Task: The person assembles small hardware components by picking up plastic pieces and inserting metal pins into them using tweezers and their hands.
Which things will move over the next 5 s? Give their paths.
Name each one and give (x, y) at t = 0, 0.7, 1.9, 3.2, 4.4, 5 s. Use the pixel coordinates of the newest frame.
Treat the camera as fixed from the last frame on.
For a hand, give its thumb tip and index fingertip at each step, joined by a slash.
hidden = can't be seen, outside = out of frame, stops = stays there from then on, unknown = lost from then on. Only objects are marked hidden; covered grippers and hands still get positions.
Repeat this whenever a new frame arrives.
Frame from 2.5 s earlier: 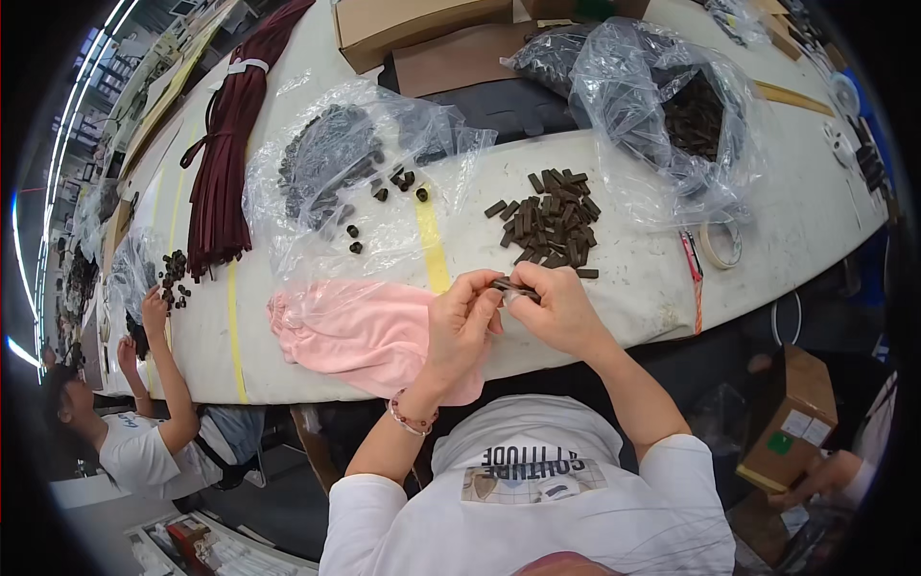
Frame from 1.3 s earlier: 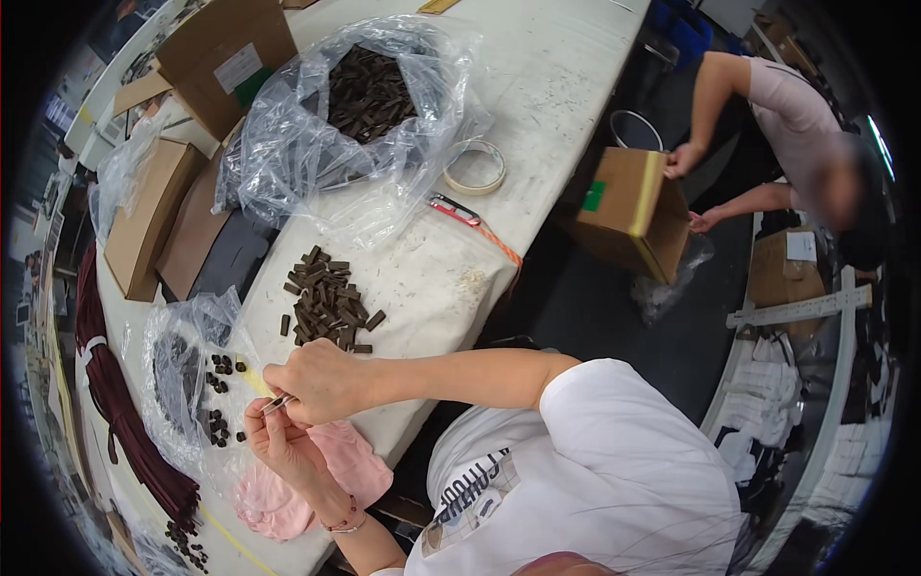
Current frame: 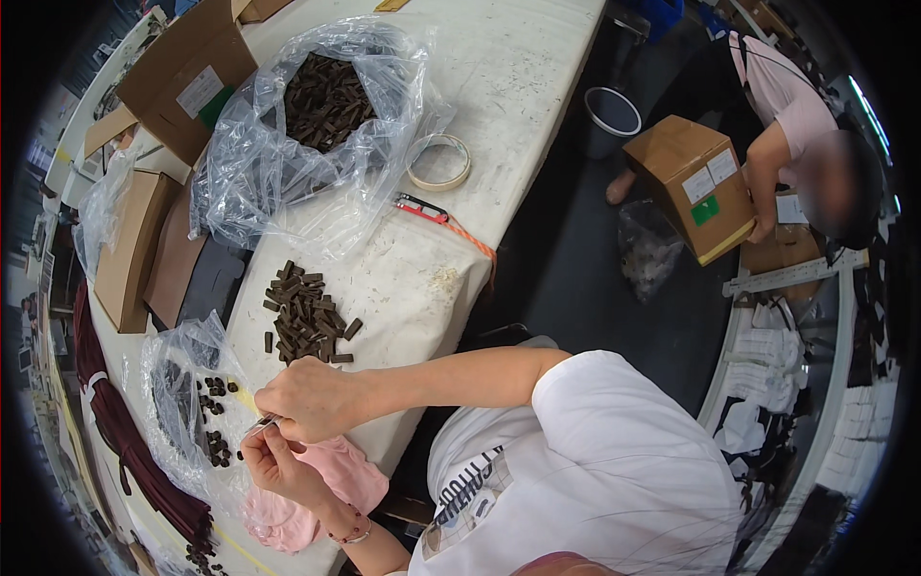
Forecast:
metal tweezers: (263, 422) (257, 425) (274, 450) (274, 429) (315, 375) (317, 382)
small dark brown loop piece: (268, 420) (266, 424) (277, 442) (284, 431) (318, 411) (315, 407)
left hand: (264, 428)/(275, 436) (259, 435)/(269, 439) (276, 448)/(278, 441) (288, 438)/(284, 437) (321, 415)/(313, 417) (318, 413)/(306, 413)
right hand: (291, 419)/(292, 410) (284, 420)/(284, 409) (288, 437)/(282, 428) (298, 429)/(284, 424) (325, 412)/(322, 404) (320, 406)/(318, 398)

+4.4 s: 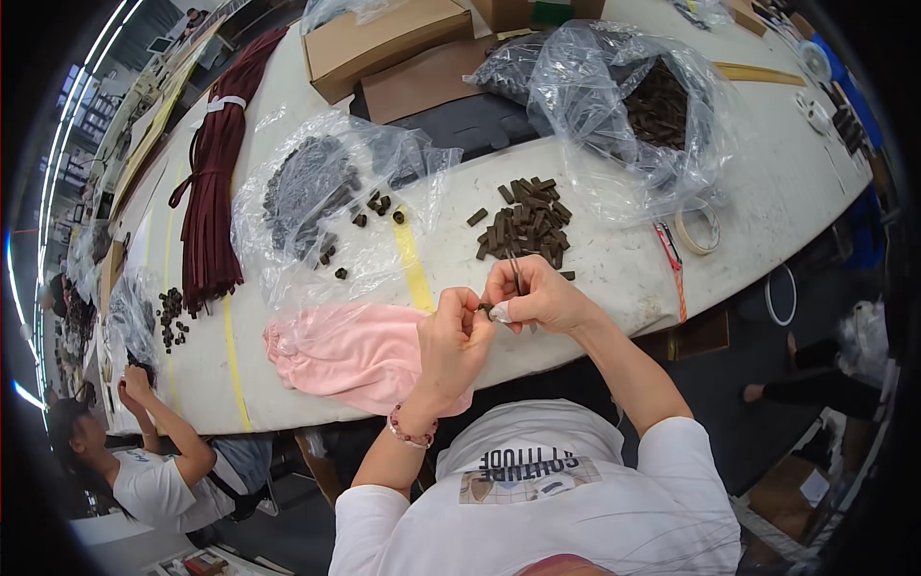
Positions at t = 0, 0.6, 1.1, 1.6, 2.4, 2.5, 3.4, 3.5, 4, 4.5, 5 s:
metal tweezers: (518, 281) (505, 286) (499, 295) (488, 292) (492, 306) (493, 306) (470, 260) (473, 268) (499, 277) (502, 283) (486, 292)
small dark brown loop piece: (486, 308) (480, 302) (464, 302) (472, 289) (480, 303) (480, 302) (459, 261) (460, 266) (471, 284) (475, 284) (478, 290)
left hand: (480, 313)/(474, 308) (475, 308)/(469, 299) (461, 305)/(467, 295) (464, 292)/(474, 282) (471, 301)/(482, 296) (470, 299)/(482, 295) (454, 289)/(448, 271) (454, 281)/(450, 264) (456, 289)/(464, 278) (466, 291)/(472, 280) (474, 302)/(475, 293)
right hand: (496, 315)/(498, 307) (487, 305)/(492, 298) (482, 305)/(485, 293) (497, 299)/(494, 310) (500, 310)/(509, 317) (499, 309)/(509, 316) (482, 263)/(483, 260) (483, 272)/(483, 268) (489, 287)/(488, 287) (491, 291)/(495, 291) (493, 293)/(502, 294)

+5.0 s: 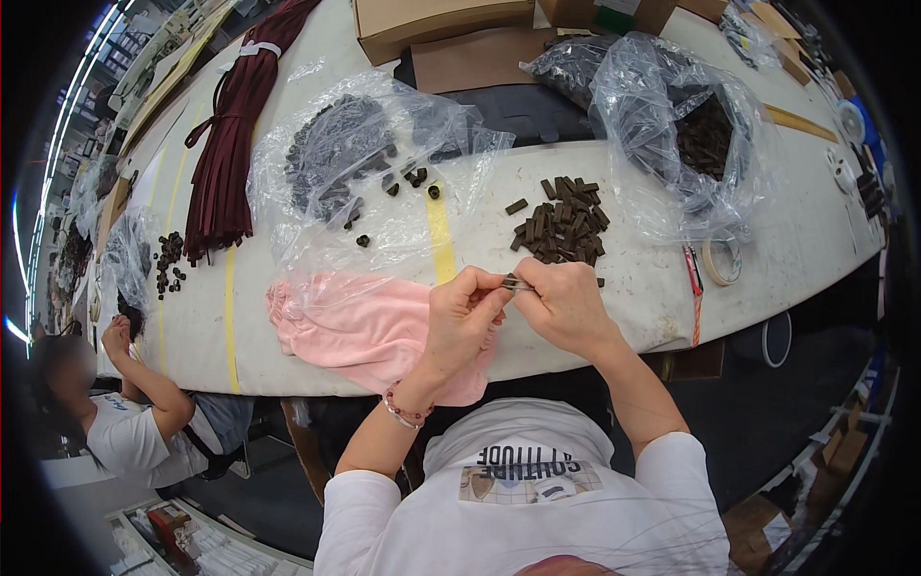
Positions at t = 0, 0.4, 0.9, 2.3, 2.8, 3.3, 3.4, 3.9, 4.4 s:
metal tweezers: (518, 285) (522, 294) (666, 297) (771, 361) (691, 411) (672, 382) (673, 378) (663, 375) (653, 371)
small dark brown loop piece: (509, 282) (451, 248) hidden hidden hidden hidden hidden hidden hidden
open cardboard box with yellow tape: (692, 360) (692, 360) (692, 360) (692, 360) (692, 360) (714, 349) (715, 347) (704, 339) (696, 341)
left hand: (502, 294)/(504, 284) (446, 259)/(444, 243) (593, 538)/(644, 546) (511, 432)/(630, 477) (618, 290)/(606, 326) (570, 350)/(601, 299) (567, 347)/(604, 296) unknown
right hand: (525, 288)/(534, 290) (531, 300)/(524, 291) (640, 297)/(627, 288) (774, 358)/(772, 352) (684, 405)/(680, 409) (669, 378)/(669, 388) (671, 374)/(670, 384) (664, 368)/(662, 373) (651, 376)/(649, 378)

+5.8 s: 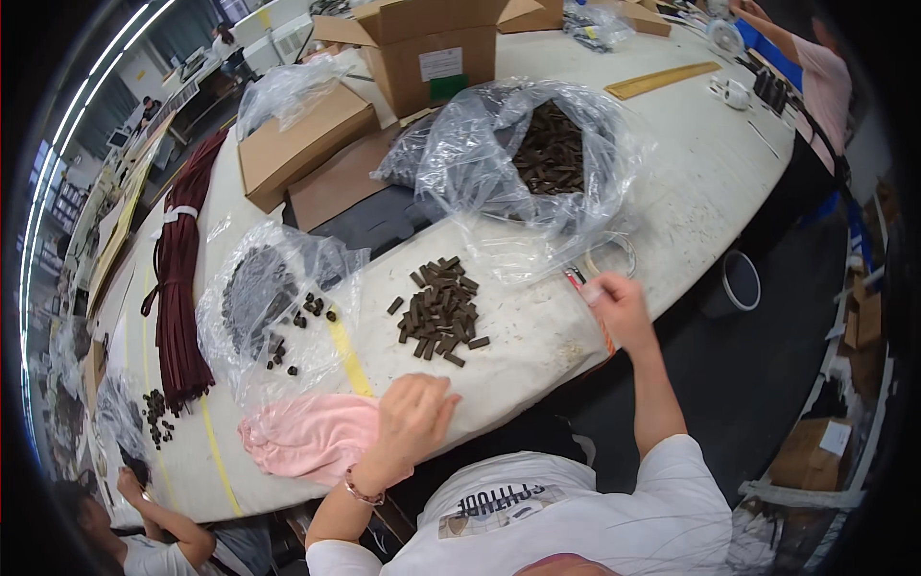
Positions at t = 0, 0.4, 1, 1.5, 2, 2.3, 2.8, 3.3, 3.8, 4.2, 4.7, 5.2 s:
metal tweezers: (590, 288) (476, 274) (465, 331) (459, 347) (464, 331) (463, 332) (461, 334) (448, 341) (448, 368) (452, 378) (440, 362) (443, 370)
small dark brown loop piece: hidden hidden hidden hidden (433, 351) (434, 352) (430, 351) (429, 345) (428, 367) (429, 381) (428, 384) (422, 389)
left hand: (458, 408)/(450, 385) (437, 339)/(415, 295) (445, 296)/(444, 273) (425, 356)/(433, 342) (419, 349)/(427, 346) (420, 349)/(428, 348) (417, 346)/(424, 347) (420, 347)/(426, 345) (423, 372)/(421, 375) (424, 389)/(426, 391) (429, 394)/(424, 392) (422, 393)/(417, 392)
right hand: (596, 292)/(591, 294) (487, 287)/(489, 278) (479, 345)/(481, 333) (462, 355)/(464, 350) (444, 347)/(440, 349) (446, 352)/(439, 351) (446, 355)/(442, 349) (443, 351)/(440, 343) (441, 371)/(438, 362) (441, 381)/(438, 376) (434, 383)/(421, 373) (433, 387)/(427, 384)

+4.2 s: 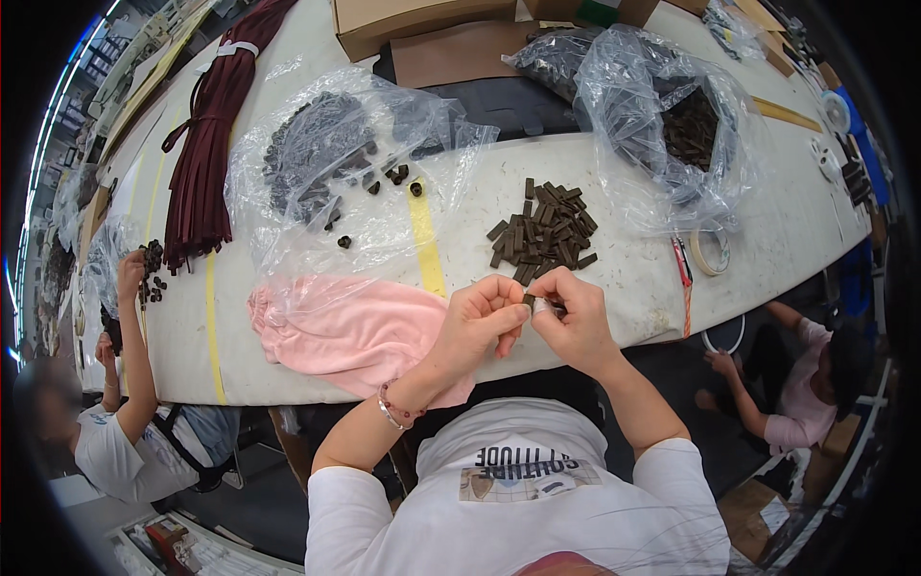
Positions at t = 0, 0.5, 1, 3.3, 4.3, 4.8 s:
metal tweezers: (554, 305) (542, 282) (549, 293) hidden (512, 301) (508, 303)
small dark brown loop piece: (528, 301) (519, 302) (513, 306) (459, 277) (490, 292) (491, 298)
left hand: (522, 308)/(520, 311) (515, 314)/(511, 310) (508, 311)/(502, 308) (454, 279)/(461, 268) (484, 290)/(491, 282) (485, 296)/(495, 291)
right hand: (539, 305)/(540, 298) (527, 304)/(516, 288) (531, 308)/(524, 304) unknown

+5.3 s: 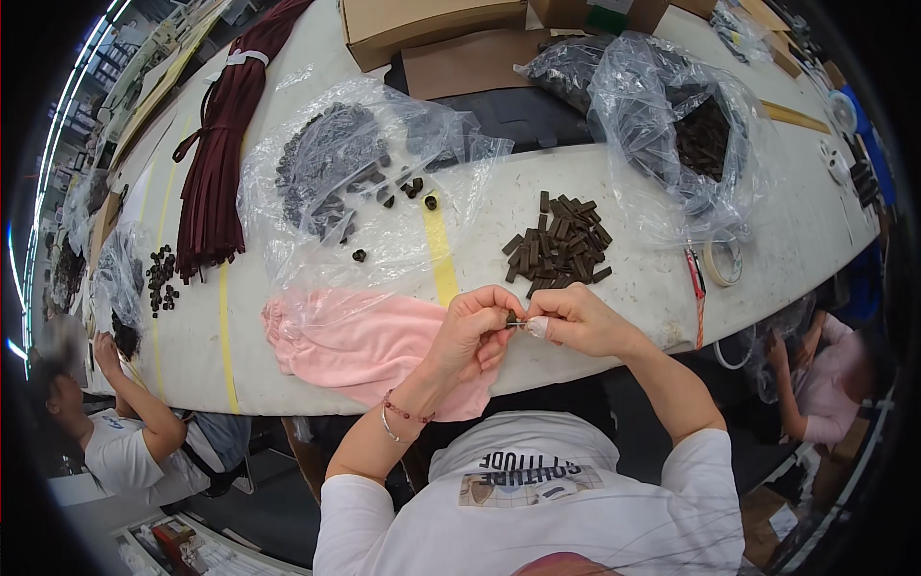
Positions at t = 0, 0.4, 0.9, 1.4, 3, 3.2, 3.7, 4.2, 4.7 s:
metal tweezers: (522, 323) (512, 295) (503, 264) (536, 295) (624, 261) (622, 266) (636, 272) (608, 279) (610, 284)
small dark brown loop piece: (511, 320) (497, 293) (490, 296) (483, 298) hidden hidden hidden hidden hidden
left hand: (504, 320)/(517, 314) (502, 297)/(505, 289) (495, 308)/(493, 296) (467, 296)/(469, 290) (369, 251)/(381, 236) (440, 234)/(438, 217) (387, 228)/(374, 221) (392, 211)/(384, 183) (518, 289)/(524, 276)
right hand: (532, 328)/(537, 329) (531, 303)/(532, 302) (514, 274)/(515, 269) (514, 302)/(511, 289) (614, 269)/(613, 258) (616, 267)/(618, 260) (636, 275)/(637, 267) (618, 288)/(612, 274) (611, 298)/(607, 285)

